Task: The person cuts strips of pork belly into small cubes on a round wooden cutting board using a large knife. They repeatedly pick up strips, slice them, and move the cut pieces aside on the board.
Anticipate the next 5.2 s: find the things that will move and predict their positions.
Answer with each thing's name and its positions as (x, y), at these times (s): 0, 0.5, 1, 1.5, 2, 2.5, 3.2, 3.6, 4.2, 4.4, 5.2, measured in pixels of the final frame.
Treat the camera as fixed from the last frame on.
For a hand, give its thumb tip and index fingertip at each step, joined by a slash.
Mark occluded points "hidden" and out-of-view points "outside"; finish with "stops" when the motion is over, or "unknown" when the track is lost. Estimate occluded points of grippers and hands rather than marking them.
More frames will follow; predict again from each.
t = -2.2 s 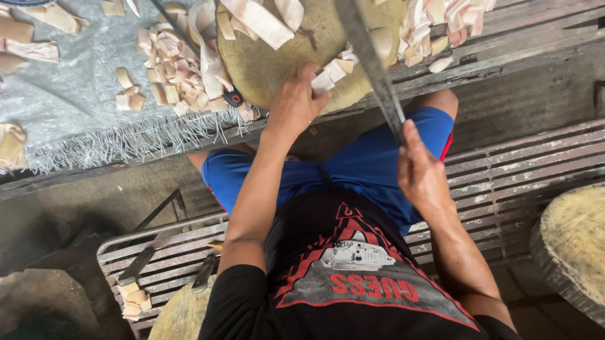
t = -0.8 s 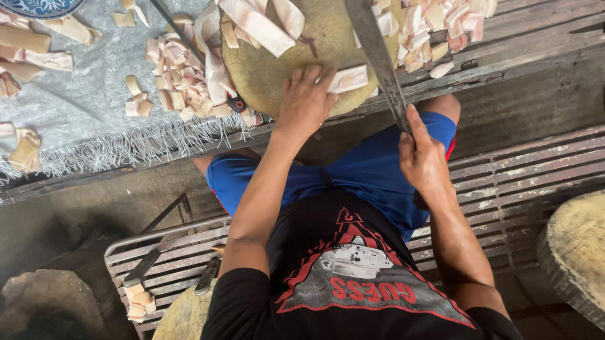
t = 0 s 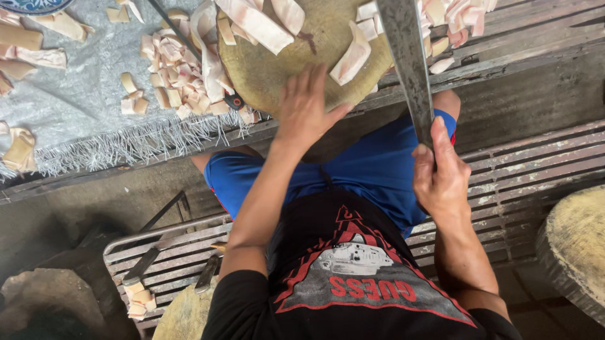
large knife: (411, 71) (408, 63) (363, 77) (354, 80) (349, 85) (352, 87) (355, 111) (415, 23) (417, 59) (412, 72) (378, 74)
pork belly strip: (352, 57) (351, 61) (331, 81) (331, 80) (328, 89) (328, 89) hidden hidden hidden hidden hidden
wide pork belly strip: (257, 24) (257, 24) (257, 24) (257, 24) (257, 24) (257, 24) (252, 29) (248, 19) (260, 47) (326, 61) (343, 86)
left hand: (344, 110)/(324, 71) (321, 89)/(325, 77) (304, 110)/(308, 95) (310, 106)/(310, 93) (317, 101)/(317, 89) (325, 103)/(324, 90) (281, 46)/(244, 37) (270, 39)/(227, 25) (259, 71)/(252, 38) (303, 97)/(314, 65) (317, 112)/(317, 81)
right hand: (424, 149)/(441, 121) (424, 136)/(436, 108) (402, 156)/(400, 125) (394, 154)/(394, 122) (395, 156)/(396, 125) (393, 161)/(395, 132) (397, 174)/(396, 146) (435, 74)/(437, 42) (421, 105)/(435, 69) (416, 125)/(431, 90) (408, 148)/(411, 114)

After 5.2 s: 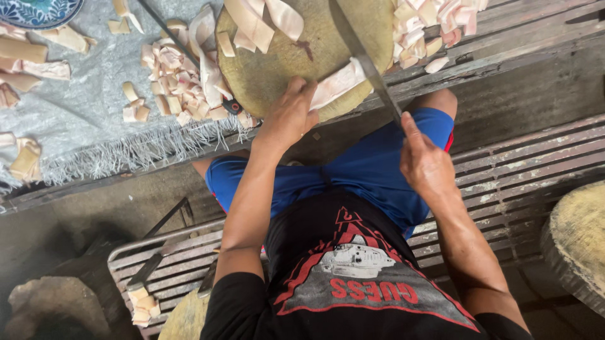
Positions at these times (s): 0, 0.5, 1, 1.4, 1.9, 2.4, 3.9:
large knife: (372, 72) (441, 57) (408, 56) (360, 72) (353, 75) (349, 69) (339, 96)
wide pork belly strip: (336, 85) (337, 80) (333, 83) (333, 84) (334, 81) (337, 77) (318, 94)
left hand: (313, 112)/(312, 80) (312, 108)/(310, 81) (311, 108)/(310, 84) (313, 110)/(311, 84) (319, 108)/(316, 83) (328, 99)/(323, 79) (316, 112)/(310, 99)
right hand: (404, 145)/(406, 111) (445, 140)/(466, 111) (428, 139)/(439, 109) (398, 149)/(399, 117) (394, 152)/(390, 122) (394, 151)/(389, 120) (385, 160)/(381, 132)

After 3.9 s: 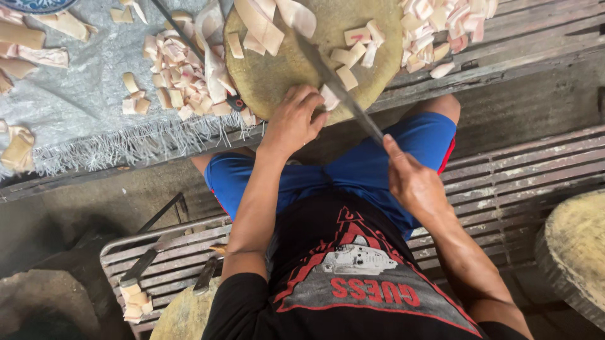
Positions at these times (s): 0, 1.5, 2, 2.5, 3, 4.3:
large knife: (347, 99) (415, 77) (457, 63) (407, 64) (366, 89) (366, 111)
pork belly strip: (260, 25) (351, 57) (358, 86) (353, 92) (347, 93) (336, 97)
left hand: (323, 114)/(318, 101) (341, 73)/(333, 58) (340, 113)/(342, 92) (325, 121)/(331, 104) (330, 118)/(331, 103) (316, 121)/(313, 116)
right hand: (390, 164)/(387, 136) (419, 136)/(433, 103) (435, 150)/(459, 126) (416, 150)/(427, 121) (402, 156)/(405, 126) (414, 177)/(413, 150)

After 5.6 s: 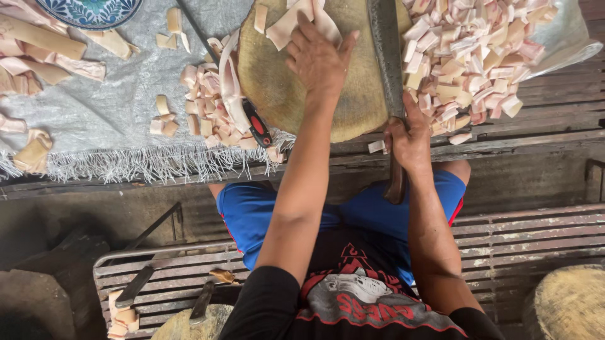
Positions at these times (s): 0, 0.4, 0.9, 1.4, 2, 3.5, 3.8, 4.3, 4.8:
large knife: (390, 76) (411, 94) (398, 124) (401, 119) (368, 131) (361, 138) (351, 155) (409, 120) (408, 116)
pork belly strip: (324, 24) (327, 44) (345, 126) (347, 125) (343, 132) (335, 134) hidden hidden hidden
pork belly strip: (286, 26) (286, 26) (286, 26) hidden hidden hidden hidden (303, 38) (369, 113)
left hand: (356, 37)/(298, 14) (327, 45)/(335, 47) (334, 136)/(334, 125) (327, 143)/(329, 130) (326, 137)/(327, 126) (326, 131)/(314, 125) (290, 74)/(284, 60) (296, 34)/(294, 30) (338, 133)/(350, 122)
right hand: (398, 125)/(404, 90) (407, 146)/(424, 114) (412, 183)/(423, 155) (411, 193)/(418, 169) (400, 195)/(405, 168) (391, 205)/(395, 178) (392, 213)/(393, 188) (422, 182)/(432, 156) (419, 186)/(432, 159)

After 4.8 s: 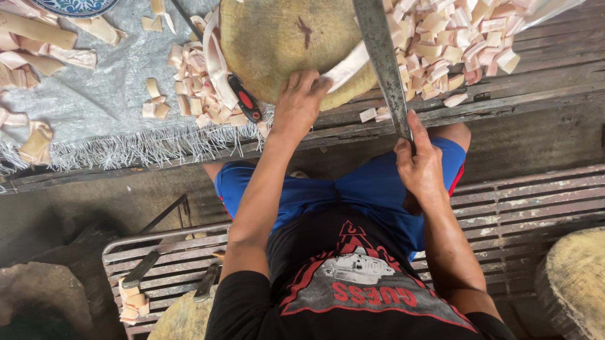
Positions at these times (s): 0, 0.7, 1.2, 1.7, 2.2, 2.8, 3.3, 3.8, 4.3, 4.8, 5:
large knife: (386, 66) (395, 68) (394, 72) (386, 69) (385, 71) (329, 99) (285, 96) (292, 93) (243, 67) (316, 42) (287, 85)
pork belly strip: (345, 68) (336, 84) (327, 92) (329, 88) (327, 92) (320, 95) hidden hidden hidden hidden hidden
long pork belly strip: (216, 61) (216, 61) (216, 61) (216, 61) (216, 61) (216, 61) (189, 71) (187, 49) (196, 59) (199, 31) (197, 34)
left hand: (317, 95)/(328, 81) (310, 110)/(315, 95) (309, 113)/(310, 100) (316, 105)/(316, 94) (309, 110)/(318, 99) (314, 110)/(310, 104) (221, 96)/(198, 82) (200, 60)/(172, 46) (207, 69)/(207, 62) (211, 35)/(194, 19) (212, 37)/(189, 22)
right hand: (404, 141)/(414, 109) (417, 150)/(427, 120) (412, 149)/(423, 120) (405, 152)/(415, 124) (402, 152)/(413, 126) (377, 162)/(374, 135) (333, 157)/(326, 129) (339, 153)/(334, 127) (287, 123)/(278, 91) (353, 120)/(350, 91) (339, 146)/(334, 118)

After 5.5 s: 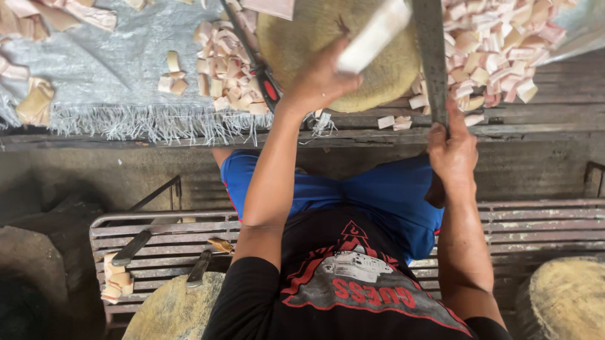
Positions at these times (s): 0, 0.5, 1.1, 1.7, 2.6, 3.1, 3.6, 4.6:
large knife: (434, 61) (501, 84) (496, 89) (397, 82) (388, 82) (379, 82) (379, 86) (375, 86)
long pork belly strip: (373, 36) (381, 84) (379, 83) (374, 89) (374, 86) (356, 93) (360, 90) (355, 91)
left hand: (357, 82)/(354, 48) (344, 114)/(358, 81) (349, 107)/(359, 75) (355, 108)/(363, 78) (364, 105)/(366, 67) (336, 115)/(336, 90) (349, 105)/(348, 83) (348, 105)/(344, 85)
right hand: (438, 127)/(450, 97) (471, 157)/(502, 138) (468, 158)/(498, 135) (419, 154)/(433, 125) (413, 161)/(423, 130) (406, 162)/(412, 133) (408, 164)/(411, 134) (405, 167)/(410, 136)

